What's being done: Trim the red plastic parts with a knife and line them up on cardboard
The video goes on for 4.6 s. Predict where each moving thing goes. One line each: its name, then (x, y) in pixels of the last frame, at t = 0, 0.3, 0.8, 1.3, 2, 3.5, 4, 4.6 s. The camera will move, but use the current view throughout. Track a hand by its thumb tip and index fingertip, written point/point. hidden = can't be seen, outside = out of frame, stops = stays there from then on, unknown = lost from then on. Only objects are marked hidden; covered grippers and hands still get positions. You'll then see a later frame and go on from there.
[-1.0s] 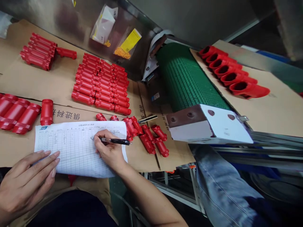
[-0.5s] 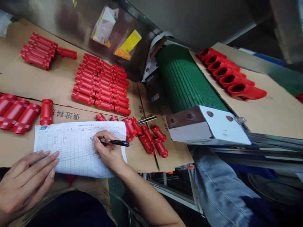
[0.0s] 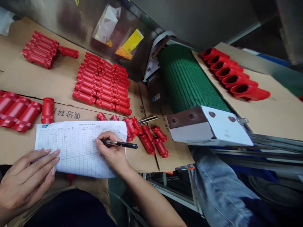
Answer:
printed paper form: (81, 148) (81, 148) (82, 148) (81, 148) (88, 149) (94, 147) (101, 146) (100, 146)
black pen: (118, 144) (116, 145) (114, 145) (116, 145) (131, 144) (135, 157) (105, 150) (100, 154)
left hand: (49, 167)/(60, 160) (49, 167)/(59, 161) (49, 168)/(60, 160) (49, 168)/(60, 159) (57, 171)/(68, 162) (68, 163)/(69, 148) (72, 165)/(73, 151) (72, 162)/(74, 149)
right hand: (95, 138)/(97, 140) (94, 140)/(95, 143) (94, 139)/(95, 142) (95, 138)/(96, 141) (110, 136)/(113, 139) (108, 142)/(109, 143) (82, 144)/(83, 145) (78, 145)/(77, 150)

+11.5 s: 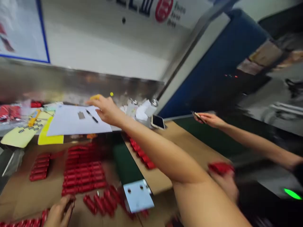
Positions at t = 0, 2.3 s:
bunch of small red plastic parts: (107, 202) (119, 204)
left hand: (72, 201)/(77, 200) (116, 193)/(115, 193)

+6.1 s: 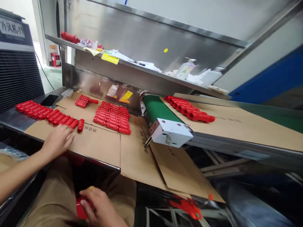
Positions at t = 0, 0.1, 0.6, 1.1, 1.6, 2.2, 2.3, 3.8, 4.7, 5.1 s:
utility knife: (148, 141) (148, 141) (142, 152) (133, 165) (95, 179) (95, 182) (101, 190) (95, 195) (101, 177) (102, 177)
red plastic tube part: (81, 125) (80, 129) (76, 149) (69, 181) (71, 190) (68, 186) (68, 185) (70, 194) (74, 187) (75, 185)
left hand: (76, 139)/(75, 138) (88, 125)/(86, 120) unknown
right hand: (78, 208)/(76, 198) (78, 210)/(75, 198) (146, 136)/(150, 134) (123, 161)/(128, 165) (82, 182)/(82, 188) (80, 187)/(82, 195) (86, 188)/(82, 185) (78, 198)/(76, 190) (85, 176)/(88, 188) (86, 177)/(88, 188)

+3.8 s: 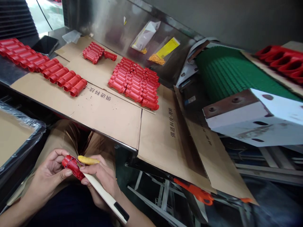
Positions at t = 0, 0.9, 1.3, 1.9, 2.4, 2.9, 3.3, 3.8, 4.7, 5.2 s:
utility knife: (104, 194) (114, 164) (116, 165) (116, 158) (136, 173) (112, 192) (107, 190) (132, 179) hidden hidden
red plastic tube part: (74, 167) (79, 162) (80, 160) (83, 155) (82, 154) (68, 159) (67, 159) (68, 155) (86, 91) (86, 91)
red plastic tube part: (110, 55) (110, 55) (110, 55) (110, 55) (110, 55) (110, 55) (110, 55) (110, 55) (110, 55) (118, 51)
left hand: (74, 166)/(68, 155) (80, 168)/(77, 154) (79, 164)/(78, 153) (80, 162)/(79, 150) (84, 158)/(87, 148) (77, 160)/(69, 152) (78, 161)/(67, 153) (76, 158)/(67, 147) (114, 57)/(111, 52) (141, 47)/(139, 40)
right hand: (82, 180)/(78, 171) (92, 156)/(94, 164) (93, 158)/(95, 165) (95, 151)/(96, 158) (105, 149)/(102, 145) (92, 170)/(88, 161) (89, 170)/(85, 161) (108, 155)/(104, 150) unknown

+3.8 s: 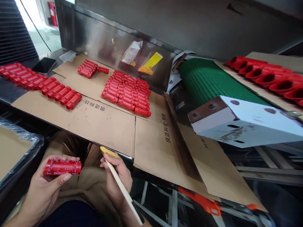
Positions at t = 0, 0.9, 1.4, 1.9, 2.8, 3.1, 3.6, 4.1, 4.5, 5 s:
utility knife: (122, 188) hidden hidden (126, 169) (107, 212) (105, 211) (109, 208) (110, 207) (111, 208) (98, 222)
red plastic tube part: (62, 167) (80, 103) stops
red plastic tube part: (103, 70) (103, 70) (108, 67) (86, 156) (74, 163) (74, 164) stops
left hand: (70, 170)/(63, 159) (105, 73)/(102, 68) (126, 64)/(124, 59) unknown

